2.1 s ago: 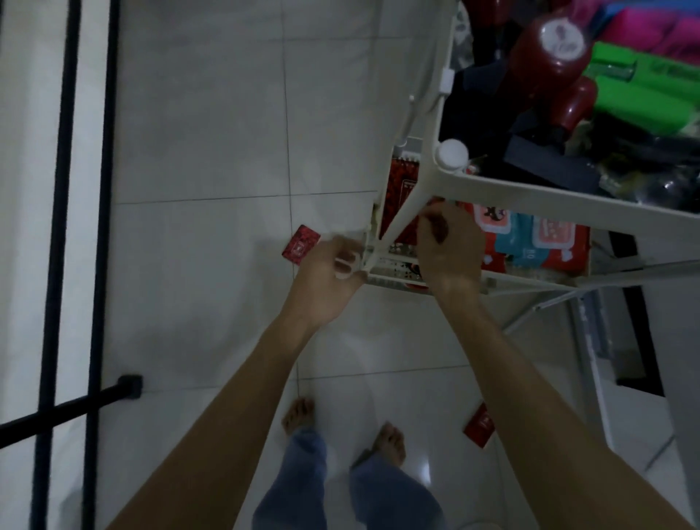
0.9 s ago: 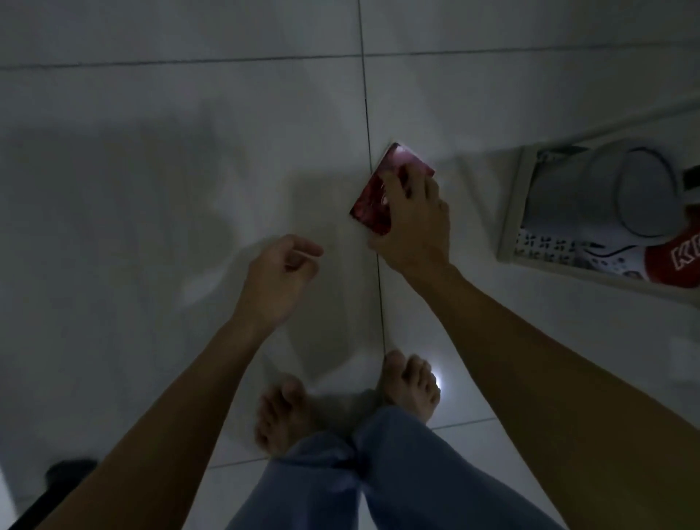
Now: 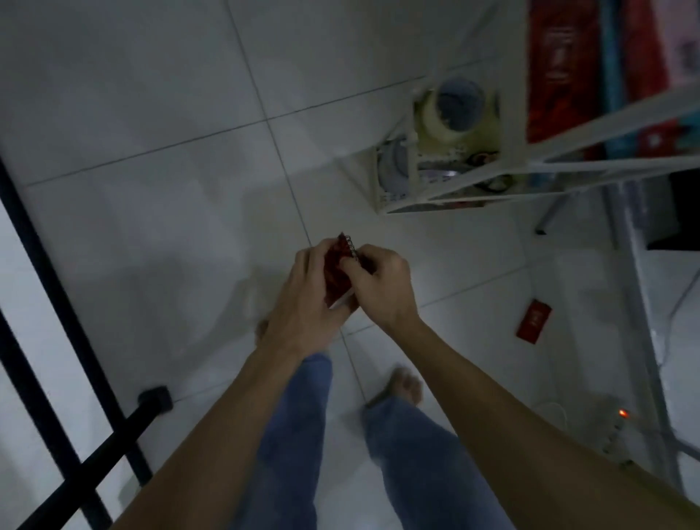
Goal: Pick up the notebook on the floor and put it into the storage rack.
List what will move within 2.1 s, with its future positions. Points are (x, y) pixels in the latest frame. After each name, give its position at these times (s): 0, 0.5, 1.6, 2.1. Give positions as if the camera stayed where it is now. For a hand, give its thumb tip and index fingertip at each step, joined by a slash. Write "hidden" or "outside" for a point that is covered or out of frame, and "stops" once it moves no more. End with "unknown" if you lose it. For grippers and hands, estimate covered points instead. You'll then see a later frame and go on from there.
small red spiral notebook: (340, 271) (553, 376) (499, 320) (589, 342)
small red spiral notebook: (534, 321) (534, 321) (532, 318) (599, 358)
left hand: (362, 299)/(338, 243) (552, 400)/(550, 359) (508, 315)/(503, 310) (611, 335)/(583, 331)
right hand: (348, 261)/(354, 282) (594, 368)/(571, 383) (521, 322)/(546, 325) (606, 354)/(604, 342)

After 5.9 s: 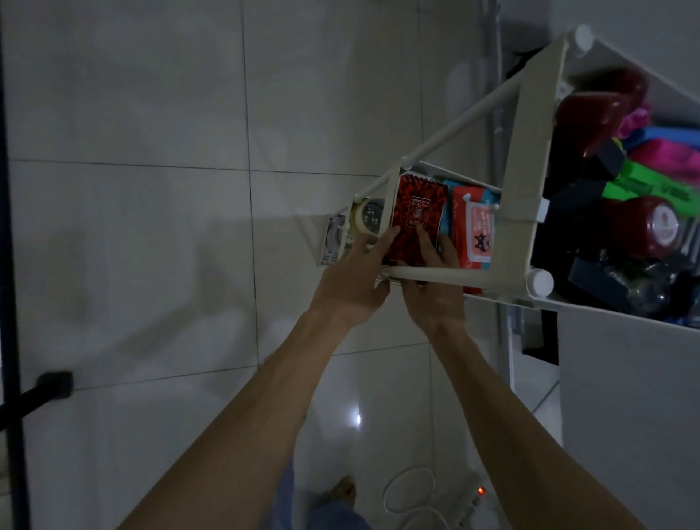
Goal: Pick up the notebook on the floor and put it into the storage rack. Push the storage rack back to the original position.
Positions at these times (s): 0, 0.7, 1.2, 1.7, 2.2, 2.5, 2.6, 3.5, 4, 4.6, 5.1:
small red spiral notebook: (417, 219) (643, 119) stops
white tiered storage rack: (525, 208) (525, 208) (493, 207) (488, 213) (510, 222) (554, 225) (570, 228) (643, 237) (641, 172) (662, 141) outside
left hand: (387, 278)/(394, 223) (388, 301)/(411, 291) (694, 235)/(609, 115) (643, 336)/(570, 113) (648, 313)/(626, 94) (682, 263)/outside (688, 241)/outside outside outside outside outside
right hand: (402, 263)/(424, 229) (515, 342)/(513, 326) outside outside outside outside outside outside outside outside outside

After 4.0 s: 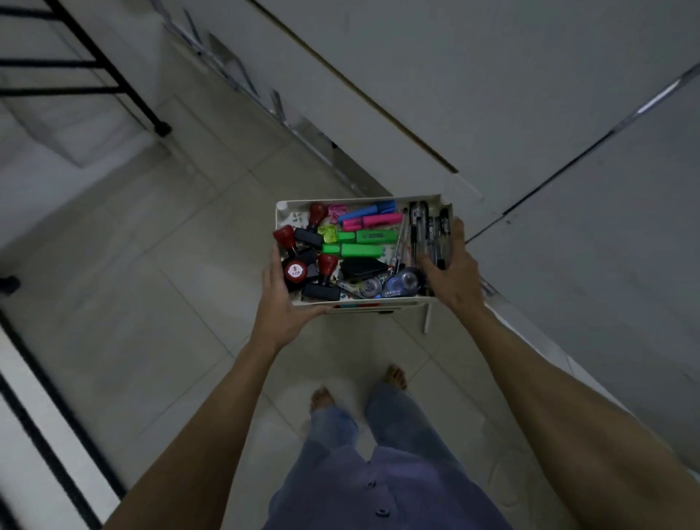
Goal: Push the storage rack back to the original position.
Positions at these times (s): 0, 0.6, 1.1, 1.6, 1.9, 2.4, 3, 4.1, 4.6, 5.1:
white tiered storage rack: (363, 252) (355, 235) (387, 216) (422, 189) (421, 182) (415, 186) (391, 236) (399, 234) (400, 229) (395, 229)
left hand: (337, 308)/(279, 241) (348, 289)/(277, 239) (363, 252)/(316, 184) (366, 186)/(380, 120) (369, 175)/(380, 122) (324, 232)/(328, 211) (342, 254)/(347, 252) (371, 247)/(364, 240) (375, 239)/(369, 231) (356, 229)/(354, 216)
right hand: (421, 251)/(462, 217) (415, 219)/(441, 191) (446, 223)/(480, 203) (461, 222)/(498, 228) (462, 214)/(497, 220) (437, 266)/(463, 272) (374, 288)/(382, 280) (390, 265)/(397, 267) (391, 257)/(398, 260) (399, 271)/(413, 275)

